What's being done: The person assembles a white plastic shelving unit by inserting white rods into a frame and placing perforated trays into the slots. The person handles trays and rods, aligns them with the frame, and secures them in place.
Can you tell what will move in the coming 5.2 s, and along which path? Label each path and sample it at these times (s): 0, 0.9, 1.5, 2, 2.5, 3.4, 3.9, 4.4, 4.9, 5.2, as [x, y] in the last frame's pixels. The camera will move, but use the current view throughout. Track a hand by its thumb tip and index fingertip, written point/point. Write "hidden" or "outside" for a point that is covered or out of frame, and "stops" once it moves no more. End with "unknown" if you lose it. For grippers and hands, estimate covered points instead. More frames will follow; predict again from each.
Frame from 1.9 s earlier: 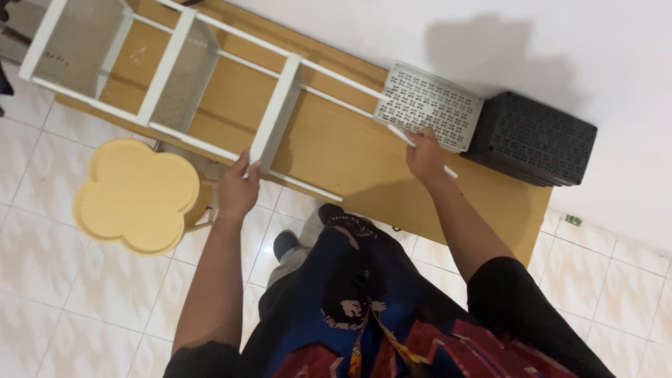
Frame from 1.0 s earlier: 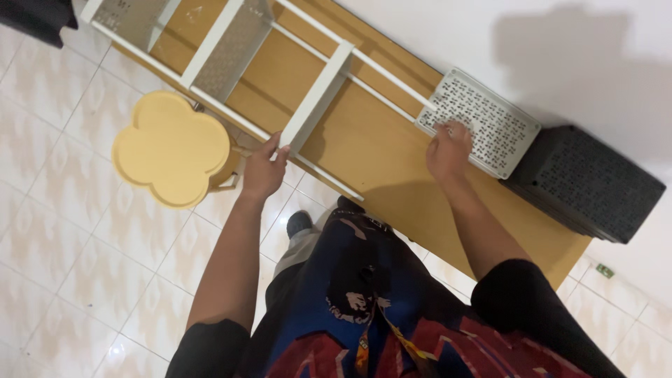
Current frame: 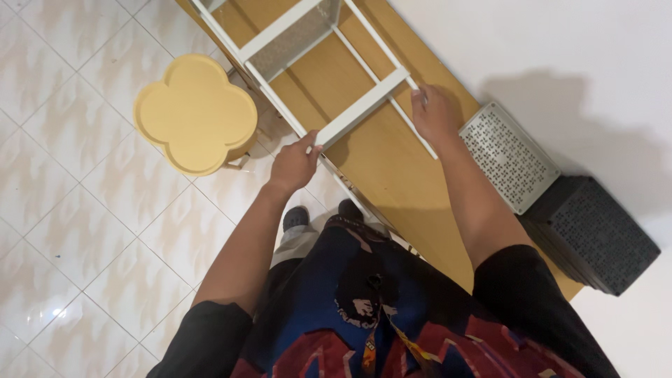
white perforated tray: [361, 109] [370, 113] [382, 123] [390, 114] [394, 109] [385, 107] [387, 104] [380, 113] stops
white rod: [425, 103] [423, 156] [429, 184] [417, 203] [410, 195] [398, 182] [392, 185] [394, 185] [394, 185] [395, 190]
white rod: [360, 170] [389, 163] [385, 162] [416, 157] [414, 156] [411, 156] stops
white rod: [413, 128] [459, 106] [469, 130] [462, 134] [461, 134] [456, 129] stops
left hand: [319, 149]/[315, 133] [328, 168]/[323, 156] [345, 149]/[335, 151] [377, 128]/[367, 132] [385, 112]/[359, 142] [388, 118]/[348, 142] [387, 107]/[374, 116] [370, 145]/[324, 134] [366, 145]/[330, 138] [365, 143]/[326, 135]
right hand: [414, 93]/[418, 90] [393, 124]/[403, 130] [394, 145]/[403, 151] [372, 167]/[382, 169] [366, 160]/[365, 158] [362, 155]/[357, 157] [356, 150]/[358, 149] [360, 151]/[364, 152] [365, 156]/[370, 146] [365, 146]/[360, 164]

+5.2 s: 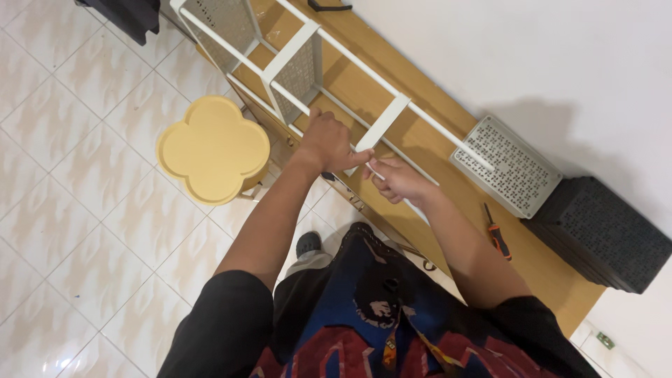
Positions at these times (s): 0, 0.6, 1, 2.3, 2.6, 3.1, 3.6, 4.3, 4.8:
white plastic shelving unit: [294, 76] [295, 75] [300, 74] [293, 76] [291, 80] [308, 59] [312, 92] [310, 98] [314, 92]
white perforated tray: [380, 127] [382, 128] [381, 135] [378, 130] [380, 134] [387, 126] [382, 171] [392, 150] [399, 138]
white rod: [400, 194] [411, 201] [498, 187] [513, 185] stops
white rod: [412, 163] [414, 162] [418, 162] [412, 163] [399, 167] [458, 154] [449, 167] [473, 129] [480, 119]
white rod: [452, 138] [453, 137] [452, 140] [449, 142] [451, 144] [483, 133] [446, 206] [419, 218] [418, 219]
left hand: [370, 156]/[334, 151] [372, 155]/[335, 151] [368, 157]/[337, 153] [366, 159]/[343, 155] [364, 164]/[344, 154] [350, 149]/[342, 146] [364, 200]/[352, 186] [350, 205]/[345, 188] [375, 181]/[373, 176]
right hand: [370, 160]/[366, 178] [390, 180]/[381, 185] [482, 181]/[477, 163] [425, 187]/[427, 174] [400, 192]/[401, 176] [445, 166]/[452, 151] [430, 193]/[409, 188] [400, 206]/[390, 211] [393, 204]/[383, 206]

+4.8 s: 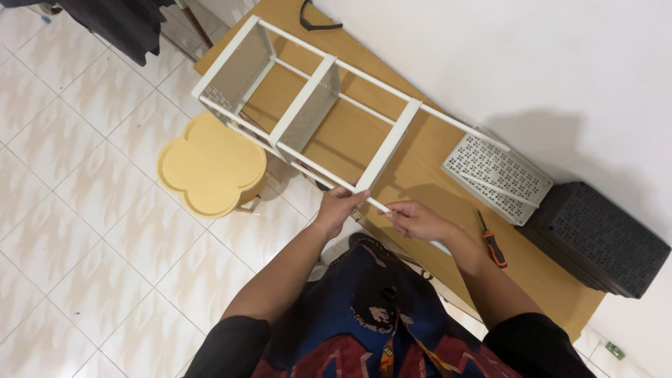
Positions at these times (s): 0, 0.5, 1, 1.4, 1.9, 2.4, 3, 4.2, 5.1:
white plastic shelving unit: [304, 110] [315, 108] [282, 107] [294, 82] [318, 102] [328, 103] [329, 96] [327, 97] [334, 92]
white perforated tray: [388, 149] [392, 151] [387, 128] [400, 130] [408, 149] [415, 153] [417, 143] [414, 144] [411, 150]
white rod: [465, 127] [475, 133] [471, 130] [471, 183] [456, 211] [460, 221] [455, 208] [449, 209] [451, 200]
white rod: [412, 227] [408, 228] [438, 222] [436, 227] [435, 231] [424, 233] hidden hidden [420, 212]
left hand: [367, 191]/[366, 187] [369, 197]/[363, 193] [374, 207]/[372, 200] [372, 199]/[362, 183] [369, 206]/[356, 179] [409, 188]/[409, 174] [393, 184]/[415, 152] stops
right hand: [387, 214]/[377, 216] [388, 152]/[388, 153] [373, 176]/[376, 175] [374, 181]/[378, 180] [383, 193]/[386, 190] [377, 194]/[379, 192] [406, 192]/[412, 177] [398, 183]/[397, 181] [455, 198]/[460, 194]

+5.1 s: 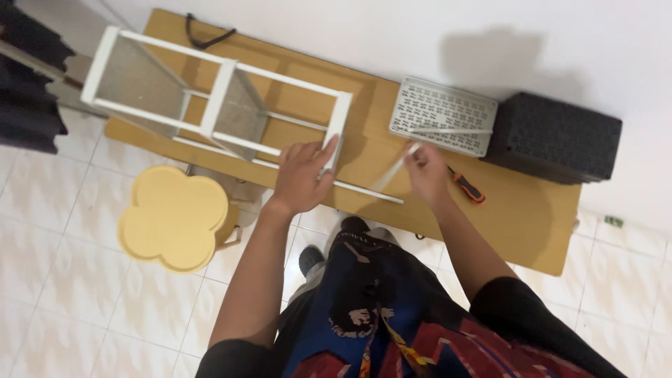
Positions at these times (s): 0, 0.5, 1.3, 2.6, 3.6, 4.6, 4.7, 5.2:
white plastic shelving unit: [231, 108] [240, 107] [237, 107] [233, 108] [259, 116] [237, 121] [236, 120] [231, 116]
white perforated tray: [336, 134] [341, 137] [341, 137] [338, 137] [352, 152] [343, 167] [344, 164] [340, 145]
white rod: [397, 167] [467, 132] [419, 115] stops
white rod: [369, 192] [374, 191] [372, 190] hidden [390, 233] [405, 191] [404, 186] [396, 156]
left hand: [329, 174]/[336, 137] [329, 178]/[338, 141] [330, 182]/[339, 143] [311, 201]/[287, 176] [328, 210]/[328, 193] [349, 166]/[335, 155] [348, 161]/[334, 152] [350, 144]/[335, 139]
right hand: [408, 158]/[411, 152] [489, 136]/[504, 130] [453, 141]/[454, 132] [325, 189]/[327, 185] [356, 152]/[351, 155] [357, 140]/[348, 162] [359, 140]/[354, 161] [365, 146]/[355, 137]

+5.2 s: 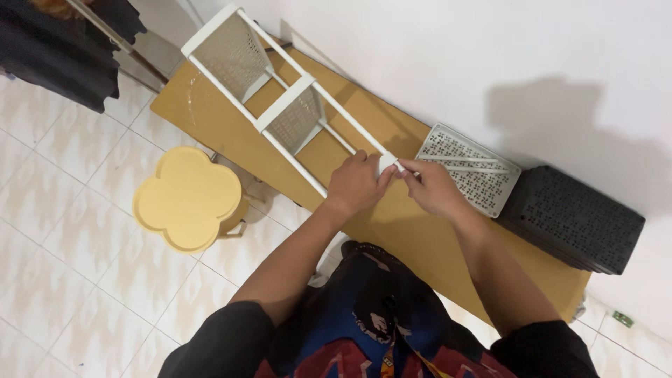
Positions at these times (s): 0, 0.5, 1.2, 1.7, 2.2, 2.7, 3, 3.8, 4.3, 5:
white perforated tray: [382, 168] [374, 174] [374, 171] [376, 165] [372, 169] [365, 175] [365, 173] [364, 187] stops
white rod: [430, 191] [428, 217] [432, 208] [430, 209] [414, 195] [410, 191] [411, 191] [469, 203] [456, 195] [451, 196]
left hand: [393, 169]/[378, 162] [386, 177]/[377, 151] [385, 169]/[379, 149] [386, 166]/[381, 148] [382, 166]/[376, 146] stops
right hand: [404, 175]/[395, 164] [389, 183]/[391, 183] [389, 174]/[395, 176] [390, 172]/[398, 176] [385, 172]/[391, 179] [384, 167]/[388, 182] [382, 167]/[384, 178] [440, 195]/[432, 188] [434, 189]/[426, 182] [433, 195]/[429, 187]

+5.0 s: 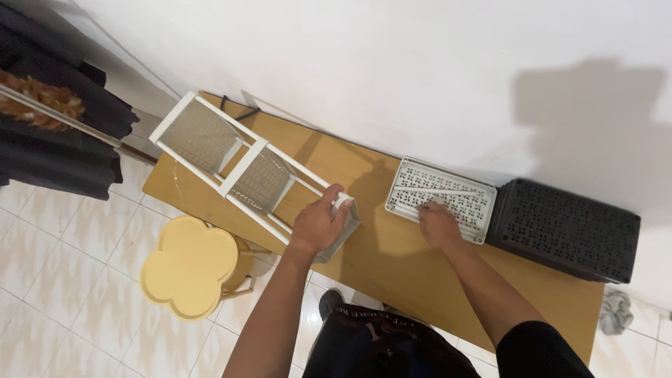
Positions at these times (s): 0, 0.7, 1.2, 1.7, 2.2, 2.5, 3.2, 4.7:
white plastic shelving unit: [255, 176] [254, 174] [249, 182] [258, 193] [262, 196] [260, 192] [262, 193] [256, 192]
white perforated tray: [339, 227] [338, 218] [335, 218] [353, 211] [355, 209] [357, 202] [357, 223] [355, 268]
left hand: [348, 203]/[341, 187] [332, 197]/[330, 201] [330, 247]/[313, 233] [336, 249]/[336, 241] [342, 245]/[341, 238] [347, 240]/[340, 234] [355, 195]/[359, 185] [334, 271]/[333, 272]
right hand: [423, 217]/[418, 209] [346, 191]/[344, 185] [346, 183]/[345, 179] [341, 219]/[363, 183] [345, 219]/[358, 180] [354, 214]/[360, 173] [355, 212]/[391, 179] [369, 259]/[370, 235]

